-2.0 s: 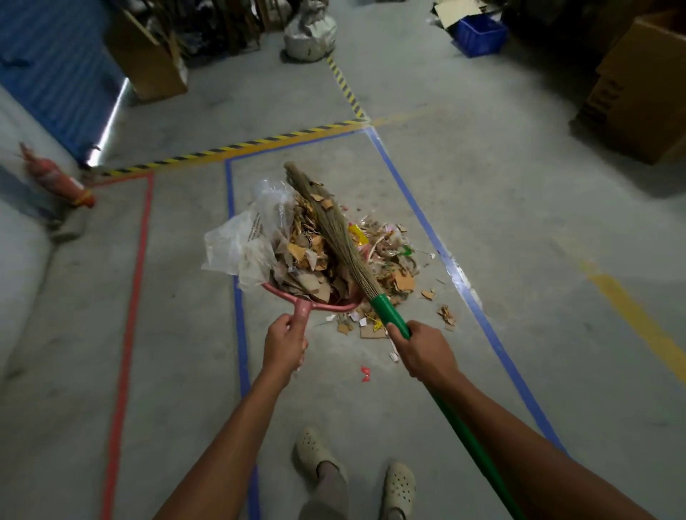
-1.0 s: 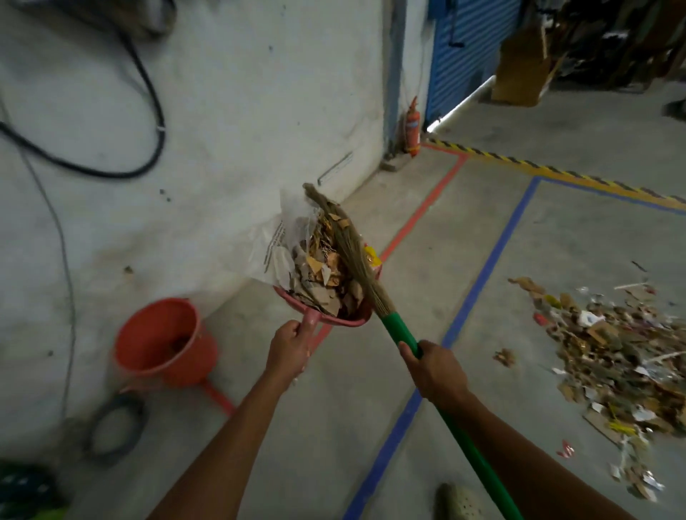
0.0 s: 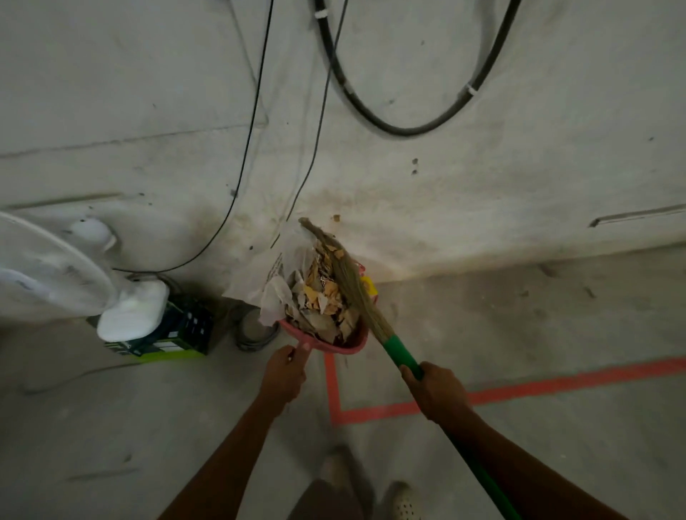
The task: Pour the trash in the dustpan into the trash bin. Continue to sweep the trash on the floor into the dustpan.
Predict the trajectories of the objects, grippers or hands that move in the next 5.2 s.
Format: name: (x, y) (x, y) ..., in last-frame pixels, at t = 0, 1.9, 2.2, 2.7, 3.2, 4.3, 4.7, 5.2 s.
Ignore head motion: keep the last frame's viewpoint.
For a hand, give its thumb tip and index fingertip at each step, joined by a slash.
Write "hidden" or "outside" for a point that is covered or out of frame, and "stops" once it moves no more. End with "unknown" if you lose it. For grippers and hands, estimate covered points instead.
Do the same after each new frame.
pink plastic dustpan: (324, 313) (317, 274) (311, 272) (290, 275) (285, 272) outside outside outside
grass broom with green handle: (392, 342) (358, 262) (366, 259) (359, 282) (355, 329) hidden hidden hidden
left hand: (308, 342)/(304, 364) (307, 276)/(305, 267) (303, 273)/(302, 272) (282, 283)/(278, 293) (267, 301)/(257, 322) outside outside outside
right hand: (400, 364)/(414, 385) (367, 268)/(372, 271) (376, 265)/(383, 272) (365, 291)/(377, 304) (352, 346)/(355, 368) outside unknown

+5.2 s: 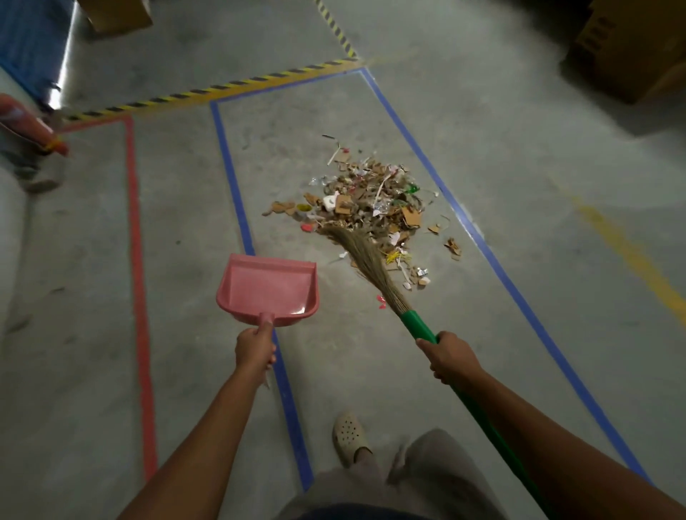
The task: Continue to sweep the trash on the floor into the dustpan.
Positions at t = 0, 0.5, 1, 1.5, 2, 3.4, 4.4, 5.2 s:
pink plastic dustpan: (268, 292) (278, 264) (289, 275) (324, 264) (344, 287) (330, 277) (370, 275) (386, 254)
grass broom with green handle: (408, 316) (369, 277) (350, 308) (390, 298) (416, 325) (395, 292) (415, 301) (468, 279)
left hand: (267, 311)/(272, 339) (276, 279)/(280, 294) (283, 292)/(283, 301) (315, 281)/(312, 289) (335, 300)/(330, 309) (322, 288)/(313, 298) (362, 284)/(352, 293) (376, 265)/(369, 272)
right hand: (417, 339)/(430, 350) (375, 290)/(386, 297) (354, 314)/(362, 318) (390, 308)/(395, 318) (417, 334)/(424, 344) (395, 302)/(400, 312) (413, 309)/(413, 319) (464, 286)/(465, 298)

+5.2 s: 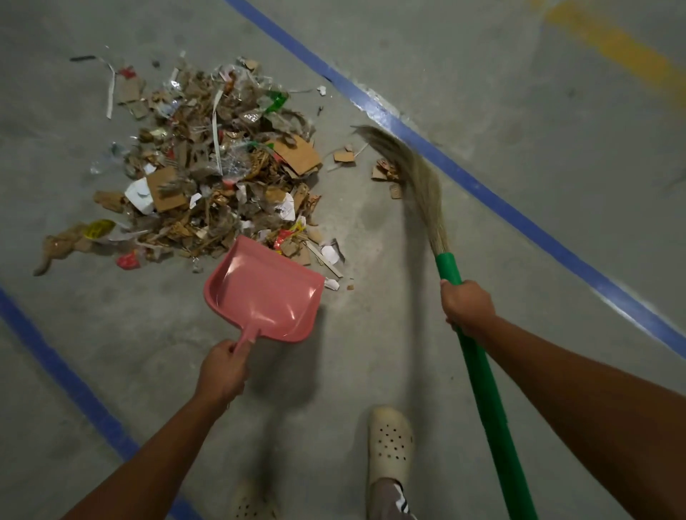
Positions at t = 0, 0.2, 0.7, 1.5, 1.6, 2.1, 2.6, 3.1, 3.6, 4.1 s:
pink plastic dustpan: (265, 293) (267, 290) (205, 308) (230, 244) (235, 240) (215, 268) (229, 276) (227, 308) (245, 334) (205, 306)
grass broom with green handle: (445, 259) (419, 263) (405, 253) (300, 254) (289, 264) (363, 272) (330, 321) (379, 322) (355, 356) (342, 302)
pile of cardboard and plastic scraps: (223, 161) (223, 161) (223, 161) (205, 163) (209, 166) (212, 163) (212, 170) (217, 154) stops
left hand: (253, 333)/(244, 359) (255, 332)/(248, 356) (185, 347)/(171, 376) (213, 253)/(207, 270) (223, 247)/(216, 264) (182, 288)/(174, 304) (212, 299)/(205, 319) (210, 350)/(208, 373) (230, 366)/(226, 391) (191, 338)/(188, 362)
right hand: (444, 280)/(455, 300) (426, 283)/(437, 296) (411, 277)/(425, 294) (303, 267)/(320, 281) (293, 276)/(312, 287) (364, 289)/(379, 308) (336, 336)/(353, 346) (385, 344)/(403, 356) (359, 373)/(373, 389) (343, 321)/(358, 338)

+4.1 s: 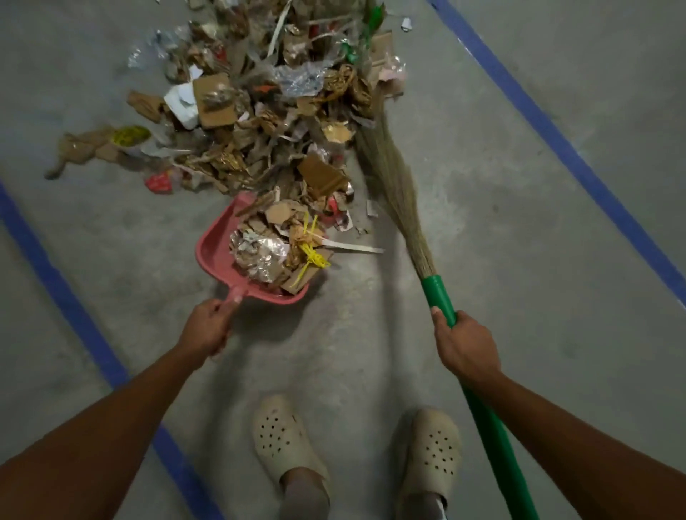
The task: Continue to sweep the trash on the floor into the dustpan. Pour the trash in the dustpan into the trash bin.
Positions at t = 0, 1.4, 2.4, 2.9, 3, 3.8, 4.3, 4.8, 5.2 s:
pink plastic dustpan: (260, 254) (215, 193) hidden hidden hidden hidden hidden hidden hidden
left hand: (240, 291)/(230, 319) (195, 255)/(180, 321) unknown
right hand: (434, 307)/(445, 331) (477, 313)/(525, 356) unknown

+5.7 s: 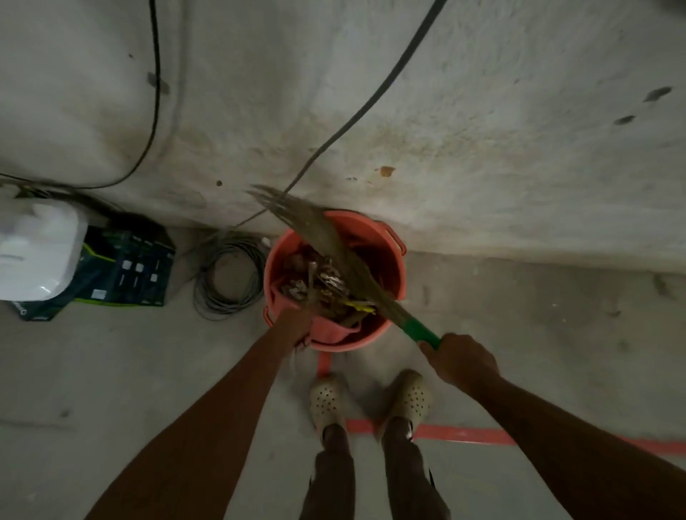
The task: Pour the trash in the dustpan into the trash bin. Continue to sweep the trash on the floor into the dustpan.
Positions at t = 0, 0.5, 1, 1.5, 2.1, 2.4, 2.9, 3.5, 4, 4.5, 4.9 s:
pink plastic dustpan: (317, 306) (312, 308) (311, 306) (265, 319) (298, 364) outside hidden hidden hidden hidden outside
grass broom with green handle: (412, 326) (421, 307) (425, 309) (439, 394) outside outside hidden hidden hidden hidden outside
left hand: (319, 305)/(315, 328) (305, 319)/(303, 318) (302, 318)/(296, 326) (264, 366)/(268, 389) (232, 475)/(212, 488) outside unknown
right hand: (422, 338)/(443, 362) (433, 319)/(455, 336) (439, 324)/(468, 339) (458, 435)/(493, 456) outside outside unknown

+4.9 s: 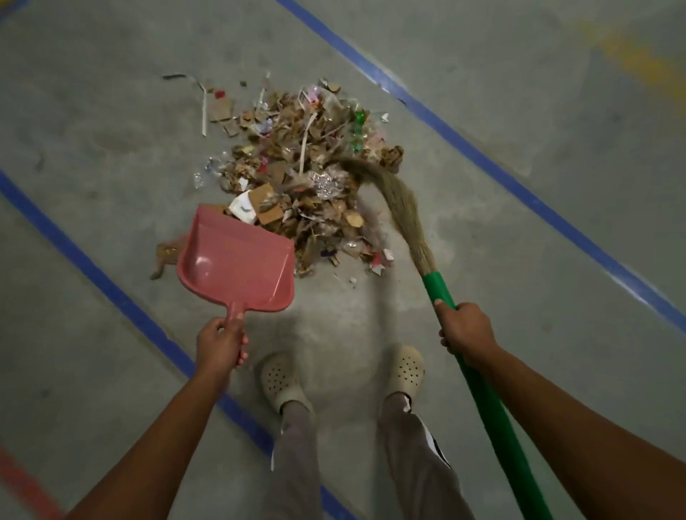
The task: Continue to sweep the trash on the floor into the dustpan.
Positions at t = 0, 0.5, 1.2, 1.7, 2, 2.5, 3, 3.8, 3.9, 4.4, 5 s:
pink plastic dustpan: (237, 263) (271, 277) (265, 262) (249, 240) (267, 238) (246, 259) (288, 242) (272, 228) (274, 226) (280, 223) (264, 214)
grass broom with green handle: (433, 280) (370, 310) (391, 281) (363, 253) (350, 255) (379, 259) (345, 264) (385, 242) (375, 236) (349, 242) (341, 218)
pile of cardboard and plastic scraps: (300, 172) (300, 172) (300, 172) (302, 159) (301, 156) (299, 165) (298, 155) (301, 152) (303, 146) (301, 137) (301, 130)
left hand: (241, 310)/(239, 328) (258, 311)/(255, 321) (257, 292)/(253, 308) (236, 256)/(225, 271) (260, 254)/(254, 269) (219, 287)/(214, 296) (283, 254)/(274, 271) (264, 245)/(257, 264) (266, 240)/(258, 257) (272, 239)/(271, 254) (256, 229)/(256, 246)
right hand: (439, 299)/(443, 322) (368, 322)/(371, 340) (393, 298)/(400, 314) (365, 266)/(372, 280) (355, 267)/(365, 280) (381, 271)/(389, 286) (350, 277)/(359, 289) (386, 256)/(390, 274) (378, 245)/(380, 262) (355, 253)/(365, 264) (344, 226)/(349, 243)

